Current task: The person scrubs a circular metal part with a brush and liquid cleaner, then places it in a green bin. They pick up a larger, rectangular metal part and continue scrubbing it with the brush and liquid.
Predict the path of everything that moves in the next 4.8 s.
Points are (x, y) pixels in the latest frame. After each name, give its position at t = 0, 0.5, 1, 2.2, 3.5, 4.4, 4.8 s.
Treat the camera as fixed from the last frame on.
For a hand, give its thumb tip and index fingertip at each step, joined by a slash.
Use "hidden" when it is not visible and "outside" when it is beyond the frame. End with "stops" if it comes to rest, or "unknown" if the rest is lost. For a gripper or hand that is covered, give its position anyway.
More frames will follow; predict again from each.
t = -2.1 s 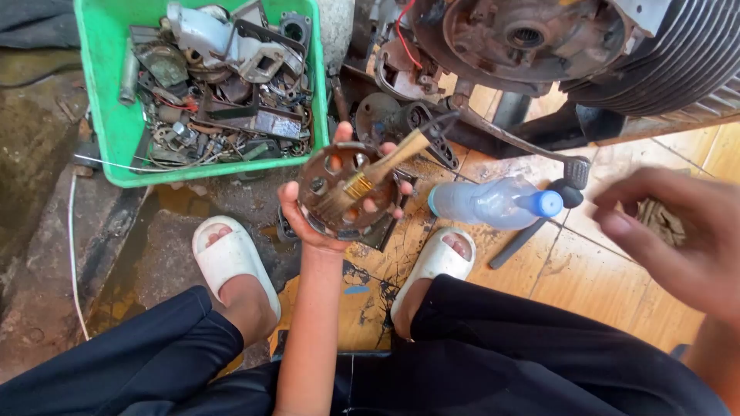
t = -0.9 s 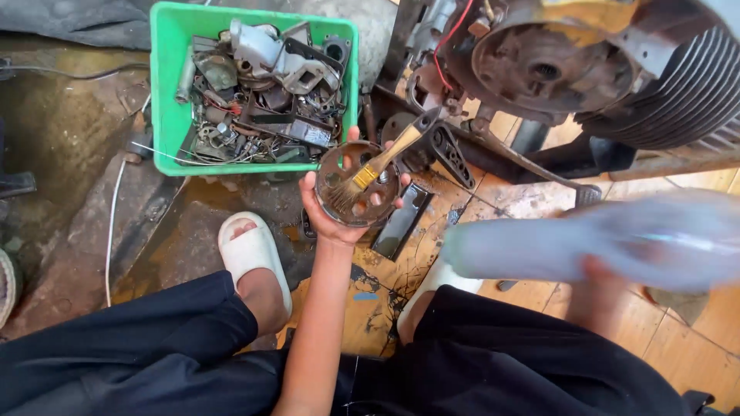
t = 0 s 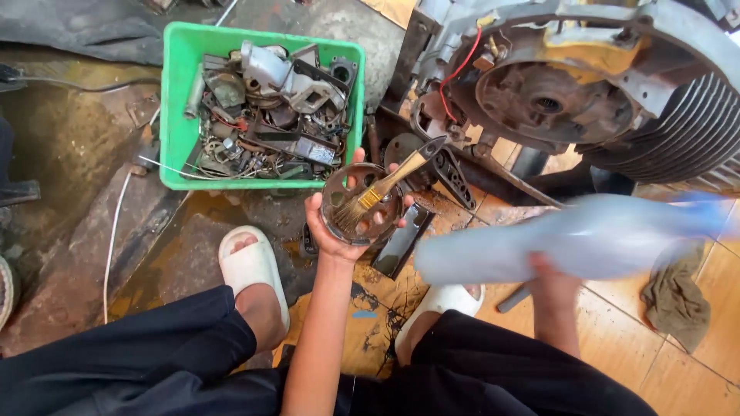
wooden paintbrush with black tip: (387, 184) (382, 179) (377, 175) (404, 178) (395, 176) (390, 171) (388, 170)
plastic bottle with blue cap: (572, 240) (450, 248) (457, 252) (488, 254) (504, 250) (504, 221) (510, 231)
left hand: (316, 192)/(360, 144) (312, 188)/(354, 139) (309, 191)/(347, 146) (332, 194)/(374, 148) (327, 192)/(366, 149) (320, 190)/(357, 149) (316, 191)/(353, 149)
right hand: (522, 238)/(551, 220) (437, 279)/(462, 220) (439, 277)/(451, 232) (476, 264)/(483, 221) (499, 254)/(503, 229) (500, 227)/(525, 203) (501, 236)/(534, 218)

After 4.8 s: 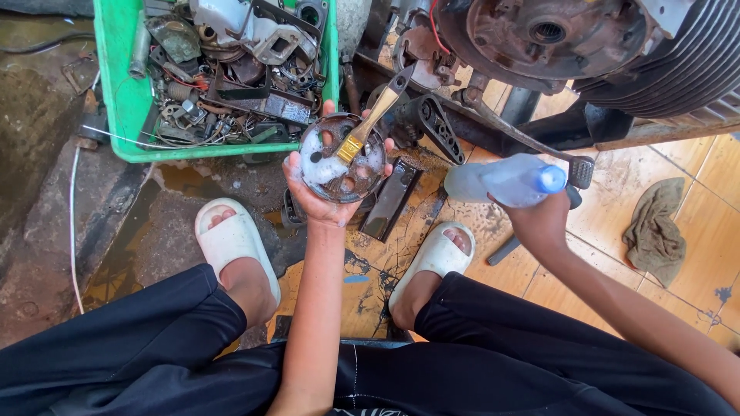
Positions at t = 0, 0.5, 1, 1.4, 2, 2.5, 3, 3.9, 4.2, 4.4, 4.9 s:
round perforated metal clutch part: (342, 158) (350, 160) (380, 179) (381, 171) (389, 171) (390, 170) (388, 166) (378, 167) stops
wooden paintbrush with black tip: (367, 126) (377, 132) (436, 164) (439, 178) (434, 189) (428, 160) (412, 177) (417, 152) (425, 151) (419, 189) (422, 167)
plastic bottle with blue cap: (504, 181) (518, 168) stops
left hand: (289, 155)/(325, 105) (295, 156)/(335, 105) (341, 163)/(408, 116) (340, 152)/(387, 114) (359, 155)/(397, 116) (353, 152)/(392, 116) (351, 158)/(389, 116) (337, 152)/(378, 113) (340, 154)/(379, 118) (333, 147)/(381, 103) (337, 146)/(378, 113)
right hand: (490, 188)/(523, 167) (440, 271)/(446, 281) (427, 153)/(426, 160) (428, 182)/(423, 183) (427, 206)/(426, 209) (417, 173)/(408, 168) (396, 188)/(394, 190) (414, 161)/(401, 155) (416, 156)/(405, 153) (414, 189)/(409, 204) (418, 192)/(412, 188)

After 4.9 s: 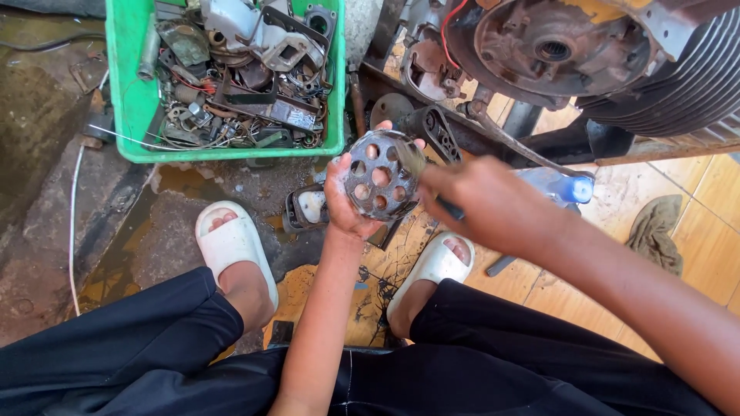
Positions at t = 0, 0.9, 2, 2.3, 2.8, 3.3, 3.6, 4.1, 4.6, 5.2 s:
round perforated metal clutch part: (383, 174) (384, 174) (385, 178) (375, 186) (380, 204) (368, 187) (366, 185) (336, 169) (348, 154) (362, 156)
wooden paintbrush with black tip: (428, 179) (438, 173) (426, 194) (423, 188) (408, 184) (404, 217) (414, 215) (424, 205) (433, 198) (430, 172)
left hand: (343, 154)/(384, 124) (367, 168)/(384, 122) (325, 150)/(390, 128) (340, 145)/(396, 153) (377, 157)/(409, 186) (340, 153)/(387, 170) (339, 159)/(384, 171) (312, 146)/(352, 169) (321, 137)/(369, 128) (318, 139)/(340, 145)
right hand: (423, 204)/(418, 199) (436, 173)/(436, 182) (425, 187)/(422, 203) (419, 183)/(408, 199) (402, 183)/(389, 189) (400, 218)/(391, 228) (406, 218)/(403, 230) (425, 197)/(408, 199) (424, 196)/(414, 193) (423, 172)/(409, 172)

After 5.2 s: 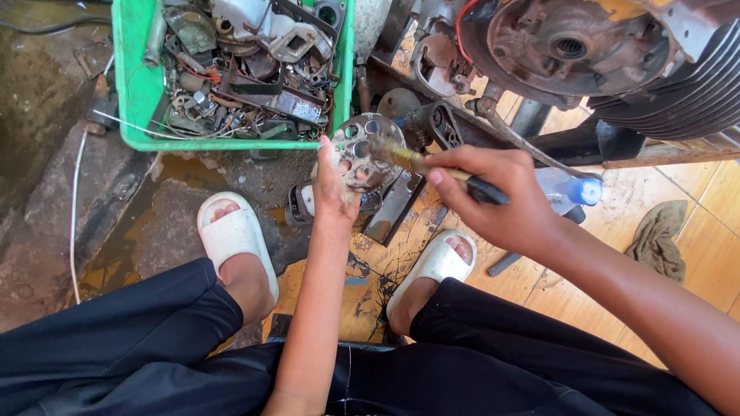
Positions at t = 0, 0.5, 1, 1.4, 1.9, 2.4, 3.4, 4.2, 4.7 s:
round perforated metal clutch part: (368, 151) (395, 167) (399, 172) (406, 172) (408, 172) (411, 184) (418, 195) (392, 171) (387, 159)
wooden paintbrush with black tip: (439, 170) (458, 158) (466, 186) (468, 159) (438, 192) (469, 160) (483, 153) (509, 138) (498, 168)
left hand: (324, 133)/(346, 139) (356, 139)/(365, 148) (370, 134)/(359, 146) (378, 130)/(360, 159) (351, 148)/(352, 138) (337, 162)/(374, 139) (386, 193)/(383, 152) (340, 142)/(342, 142) (333, 139)/(348, 146)
right hand: (433, 169)/(418, 169) (448, 168)/(435, 163) (465, 187)/(460, 197) (458, 164)/(454, 171) (435, 190)/(423, 203) (469, 152)/(451, 160) (485, 139)/(476, 160) (502, 141)/(489, 133) (481, 168)/(475, 179)

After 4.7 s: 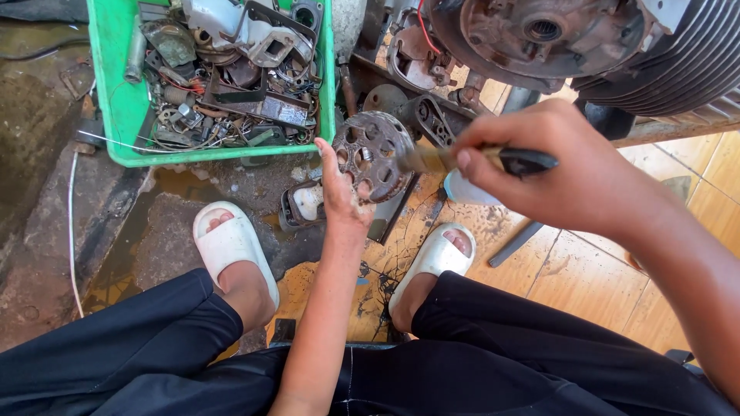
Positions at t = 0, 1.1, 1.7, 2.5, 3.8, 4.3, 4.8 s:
round perforated metal clutch part: (372, 157) (354, 153) (357, 157) (363, 154) (396, 174) (392, 169) (404, 173)
wooden paintbrush with black tip: (474, 159) (413, 204) (400, 221) (428, 187) (433, 166) (424, 192) (435, 185)
left hand: (313, 141)/(334, 146) (305, 145)/(320, 161) (314, 156)/(336, 176) (301, 140)/(330, 145) (307, 163)/(324, 147) (296, 152)/(345, 133) (315, 158)/(357, 135)
right hand: (456, 160)/(452, 172) (407, 212)/(402, 210) (399, 244)/(411, 248) (424, 188)/(411, 188) (426, 179)/(411, 168) (421, 193)/(412, 197) (425, 186)/(415, 189)

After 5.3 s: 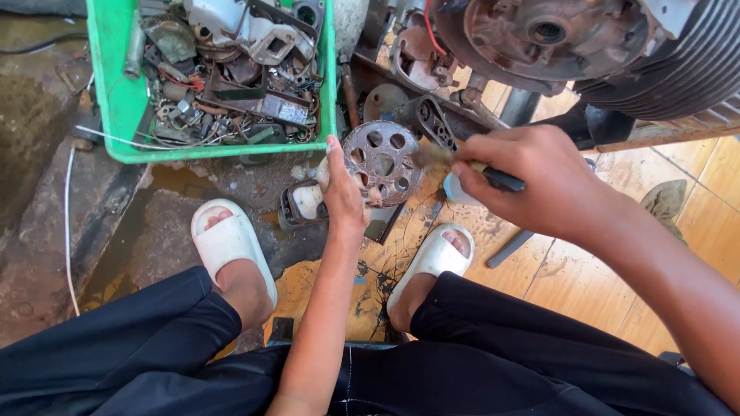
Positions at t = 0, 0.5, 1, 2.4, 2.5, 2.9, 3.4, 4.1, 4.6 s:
round perforated metal clutch part: (383, 164) (395, 171) (393, 167) (383, 164) (380, 165) (387, 167) (374, 159) (331, 175) (344, 204)
wooden paintbrush with black tip: (465, 168) (429, 186) (459, 174) (412, 182) (430, 191) (464, 164) (461, 195) (444, 188) (427, 204)
left hand: (329, 139)/(344, 139) (334, 145)/(359, 142) (338, 138)/(337, 132) (302, 155)/(332, 139) (303, 156)/(307, 144) (330, 138)/(337, 138) (338, 141)/(358, 155) (321, 146)/(346, 170) (352, 167)/(370, 163)
right hand: (456, 170)/(455, 170) (425, 199)/(413, 201) (446, 181)/(430, 178) (410, 209)/(395, 187) (419, 205)/(408, 199) (444, 166)/(441, 166) (437, 201)/(423, 202) (432, 193)/(412, 183) (412, 215)/(409, 201)

